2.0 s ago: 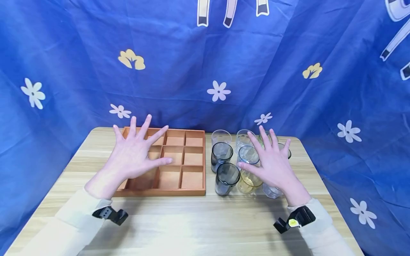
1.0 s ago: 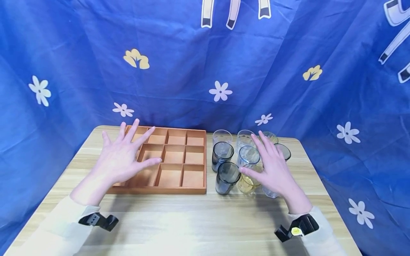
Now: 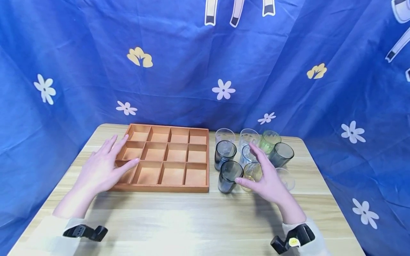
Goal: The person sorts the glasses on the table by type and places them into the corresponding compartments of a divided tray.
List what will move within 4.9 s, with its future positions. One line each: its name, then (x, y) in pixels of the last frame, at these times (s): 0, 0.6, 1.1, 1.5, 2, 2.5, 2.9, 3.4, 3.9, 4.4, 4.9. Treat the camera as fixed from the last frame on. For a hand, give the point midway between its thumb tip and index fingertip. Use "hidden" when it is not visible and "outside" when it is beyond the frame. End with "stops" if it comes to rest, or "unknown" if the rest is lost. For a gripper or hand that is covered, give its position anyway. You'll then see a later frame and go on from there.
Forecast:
dark gray glass: (229, 176) (229, 176) (229, 176) (229, 176) (229, 176) (229, 175) (229, 175) (228, 176) (229, 169) (221, 157) (206, 146)
left hand: (121, 147) (109, 154) (100, 156) (100, 158) (101, 162) stops
right hand: (232, 162) (229, 168) (226, 170) (224, 171) (221, 170) (215, 173) (213, 174) (213, 174) (212, 168) (204, 156) (189, 144)

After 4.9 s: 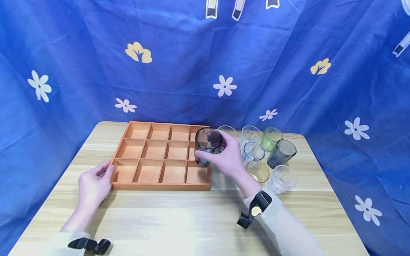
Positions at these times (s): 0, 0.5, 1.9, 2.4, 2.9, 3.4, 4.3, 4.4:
dark gray glass: (208, 144) (194, 134) (162, 117) (160, 119) (159, 123) stops
right hand: (190, 143) (178, 130) (146, 113) (144, 114) (144, 119) (143, 123) (156, 118) (158, 120)

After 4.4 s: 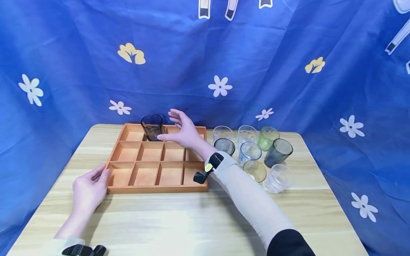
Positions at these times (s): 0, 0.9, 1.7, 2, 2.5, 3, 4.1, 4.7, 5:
right hand: (153, 122) (183, 145) (218, 145) (227, 147) (234, 152) (240, 161) (236, 171) stops

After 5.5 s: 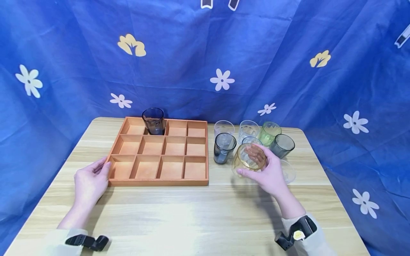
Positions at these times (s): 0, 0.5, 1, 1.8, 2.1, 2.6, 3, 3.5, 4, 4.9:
short amber glass: (249, 161) (238, 151) (220, 141) (195, 135) (186, 134) (177, 135) (170, 134) (160, 134) (152, 136) (148, 142)
right hand: (234, 158) (223, 149) (203, 140) (178, 133) (168, 132) (160, 131) (153, 130) (144, 131) (135, 133) (135, 141)

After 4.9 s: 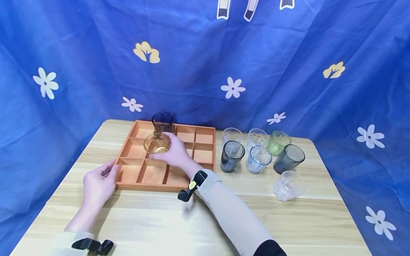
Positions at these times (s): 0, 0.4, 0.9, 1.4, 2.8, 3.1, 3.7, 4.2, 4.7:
right hand: (144, 144) (146, 144) (147, 145) (157, 141) (220, 138) (234, 141) (254, 151) (274, 161) (283, 172)

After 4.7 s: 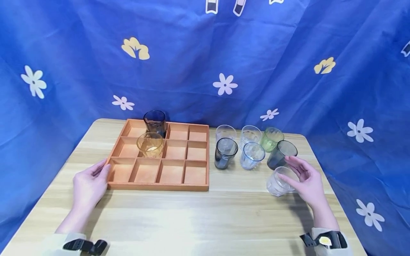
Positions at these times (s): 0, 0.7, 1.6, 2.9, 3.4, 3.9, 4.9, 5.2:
short clear faceted glass: (281, 181) (281, 181) (279, 182) (245, 159) (224, 153) (206, 152) (171, 152) (162, 155)
right hand: (276, 168) (277, 177) (267, 179) (231, 155) (209, 150) (191, 150) (155, 150) (146, 153)

